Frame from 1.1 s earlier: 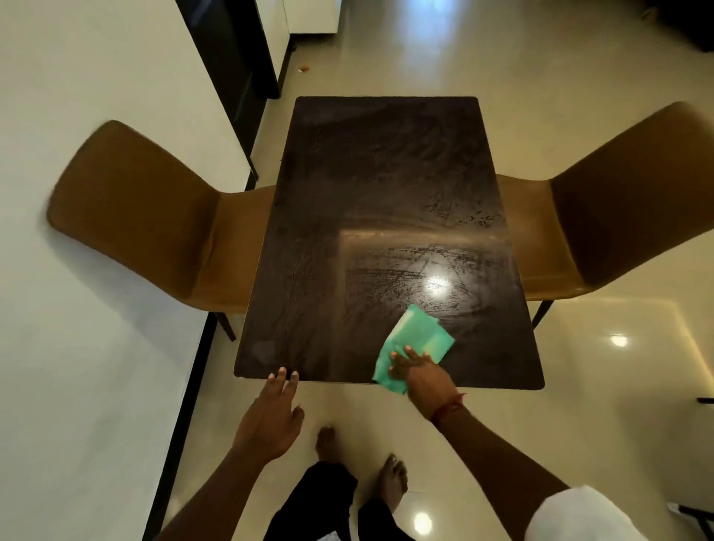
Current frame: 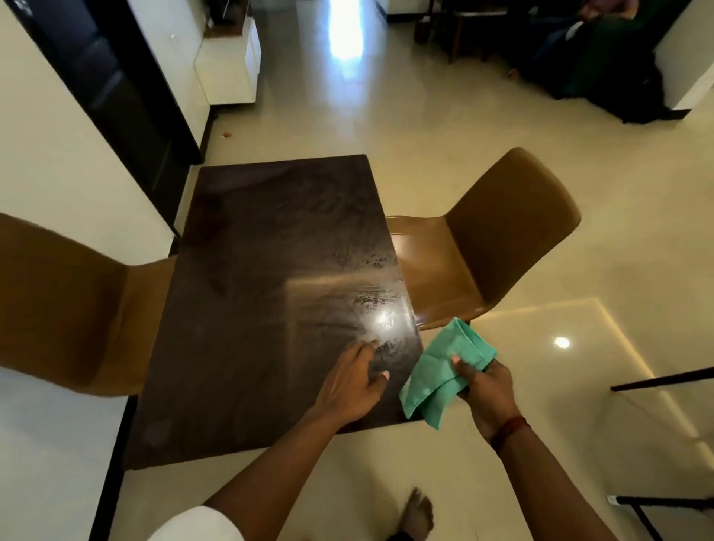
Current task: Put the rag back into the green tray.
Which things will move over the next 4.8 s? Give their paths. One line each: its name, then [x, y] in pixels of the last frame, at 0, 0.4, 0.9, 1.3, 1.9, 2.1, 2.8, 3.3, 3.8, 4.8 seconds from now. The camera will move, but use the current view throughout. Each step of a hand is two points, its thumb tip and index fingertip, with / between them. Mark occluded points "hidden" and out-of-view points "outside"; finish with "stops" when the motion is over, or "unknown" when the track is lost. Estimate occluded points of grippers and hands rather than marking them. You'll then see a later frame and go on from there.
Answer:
teal cleaning rag: [445, 369] [526, 325] [561, 254] [577, 176] [579, 125] [566, 113] [482, 67] [418, 55] [351, 77] [240, 147]
left hand: [387, 372]/[376, 338] [541, 337]/[507, 301] [535, 239]/[537, 245] [554, 160]/[558, 163] [561, 118]/[559, 124] [545, 112]/[541, 115] [471, 56]/[470, 72] [409, 46]/[409, 56] [338, 66]/[340, 71] [235, 156]/[226, 162]
right hand: [454, 360]/[455, 347] [555, 301]/[527, 305] [601, 218]/[577, 236] [607, 171]/[600, 174] [600, 121]/[595, 109] [588, 100]/[580, 94] [478, 49]/[473, 44] [414, 69]/[410, 78] [343, 73]/[347, 83] [238, 138]/[243, 137]

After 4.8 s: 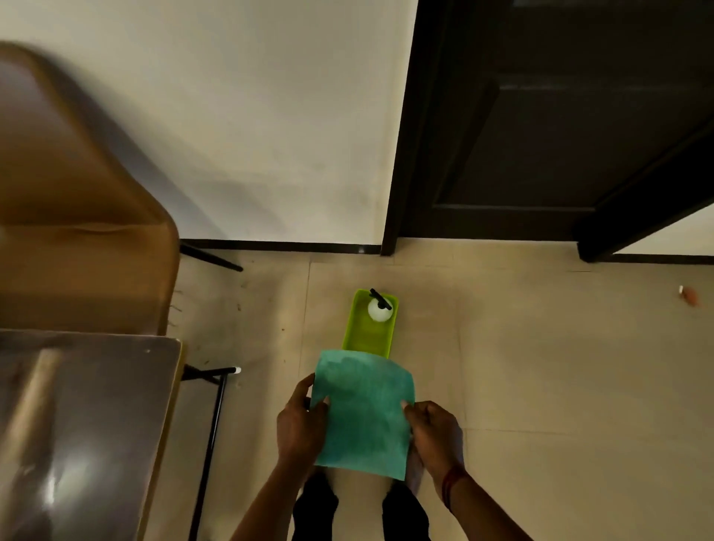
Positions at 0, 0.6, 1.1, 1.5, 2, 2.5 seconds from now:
teal cleaning rag: [363, 413] [364, 359] [364, 353] [366, 344] [364, 355] [364, 357]
left hand: [324, 399]/[317, 372] [348, 353]/[345, 338] [339, 357]/[337, 334] [347, 351]/[347, 324] [347, 363]/[347, 345] [345, 363]/[348, 358]
right hand: [404, 404]/[406, 423] [382, 362]/[383, 366] [384, 360]/[385, 364] [383, 341]/[391, 336] [371, 369]/[376, 347] [376, 366]/[374, 365]

